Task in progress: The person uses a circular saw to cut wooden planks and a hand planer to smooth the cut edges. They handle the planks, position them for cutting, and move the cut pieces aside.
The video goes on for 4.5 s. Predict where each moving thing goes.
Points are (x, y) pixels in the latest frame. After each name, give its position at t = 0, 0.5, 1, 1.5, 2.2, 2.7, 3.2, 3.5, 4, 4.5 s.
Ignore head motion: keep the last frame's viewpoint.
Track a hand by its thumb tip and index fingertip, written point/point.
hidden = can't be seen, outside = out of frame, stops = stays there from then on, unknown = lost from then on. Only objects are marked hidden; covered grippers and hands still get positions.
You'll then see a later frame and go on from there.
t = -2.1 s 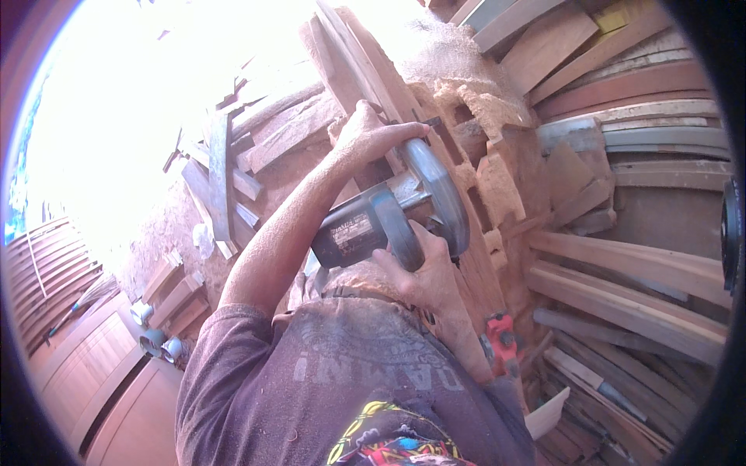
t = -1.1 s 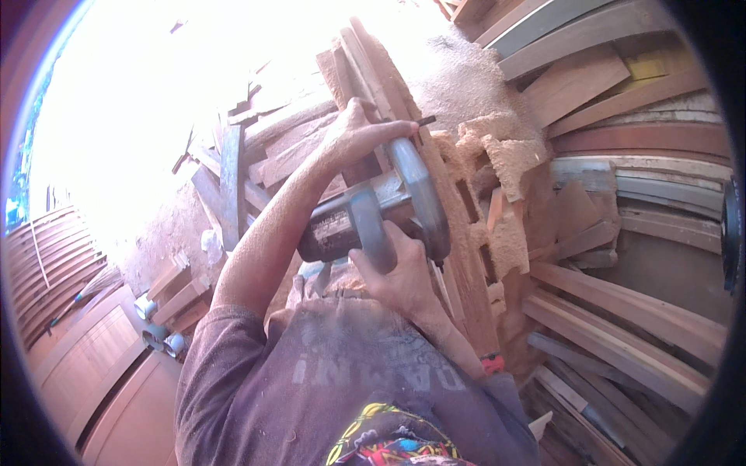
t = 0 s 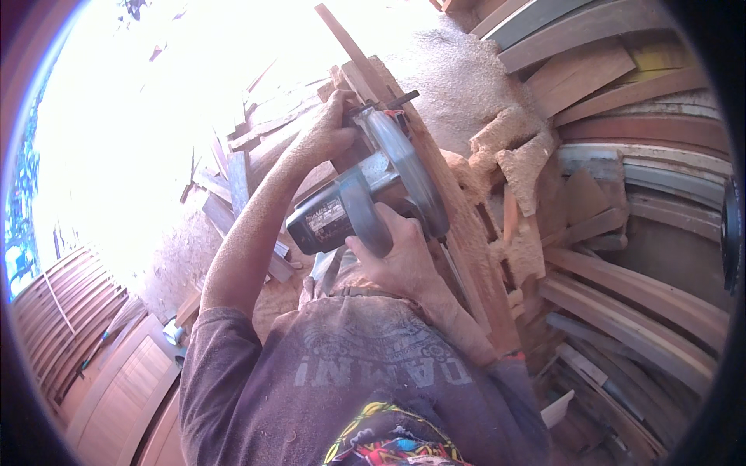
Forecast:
circular saw with wooden guide fence: (371, 186) (350, 150) (330, 107) (313, 86) (311, 252) (363, 366) (371, 379) (356, 365) (311, 328) (308, 296)
left hand: (352, 132)/(351, 92) (336, 104)/(341, 67) (324, 75)/(332, 54) (301, 47)/(313, 29) (232, 153)/(224, 102) (327, 314)/(304, 294) (363, 336)/(349, 332) (391, 353)/(374, 351) (383, 359)/(361, 356) (379, 363)/(363, 361)
right hand: (353, 240)/(358, 225) (331, 206)/(337, 187) (306, 160)/(312, 144) (278, 120)/(290, 108) (332, 300)/(320, 280) (374, 370)/(366, 355) (385, 348)/(384, 336) (377, 338)/(377, 327) (335, 309)/(330, 300) (338, 282)/(329, 274)

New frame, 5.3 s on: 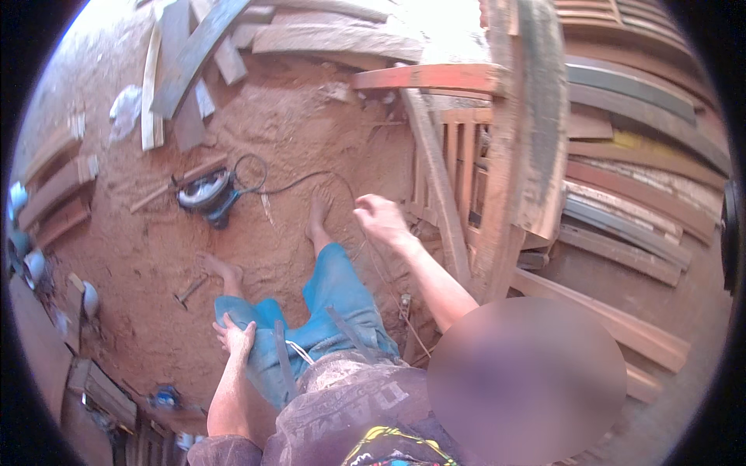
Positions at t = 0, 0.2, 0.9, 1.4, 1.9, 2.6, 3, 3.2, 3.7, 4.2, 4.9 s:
wooden plank with one weathered gray face: (542, 116) (542, 116) (490, 178) (500, 263) (460, 219) (463, 236) (468, 250) (481, 246) (477, 234) (508, 258) (442, 256)
left hand: (252, 326)/(223, 314) (254, 312)/(232, 298) (298, 263)/(281, 249) (249, 250)/(242, 238) (328, 281)/(319, 268) (391, 295)/(413, 299) (398, 315)/(418, 310) (416, 315)/(429, 320) (427, 307)/(402, 302) (457, 367)/(447, 337) (480, 239)/(454, 224)
right hand: (355, 211)/(358, 201) (486, 201)/(502, 187) (468, 267)/(456, 252) (442, 322)/(419, 323) (422, 295)/(393, 280) (394, 408)/(412, 379) (417, 397)/(433, 373) (421, 385)/(438, 357) (442, 343)/(442, 310) (472, 321)/(438, 314) (438, 349)/(411, 337)

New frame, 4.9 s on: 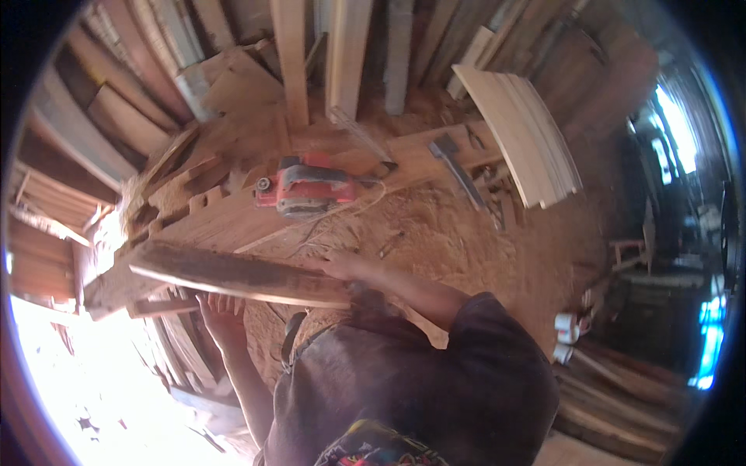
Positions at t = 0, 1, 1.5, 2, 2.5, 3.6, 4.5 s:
wooden plank with one weathered gray face: (239, 276) (253, 270) (264, 297) (280, 310) (298, 299) (302, 287) (328, 243)
left hand: (200, 298)/(213, 287) (212, 277)/(217, 271) (195, 287)/(208, 271) (211, 310)/(221, 290) (250, 320)/(256, 298) (252, 243)/(263, 243) (282, 247)/(283, 239)
right hand: (307, 262)/(320, 266) (359, 283)/(357, 261) (361, 342)/(331, 290) (393, 351)/(353, 297) (412, 311)/(380, 265) (428, 278)/(454, 241) (444, 274)/(439, 265)

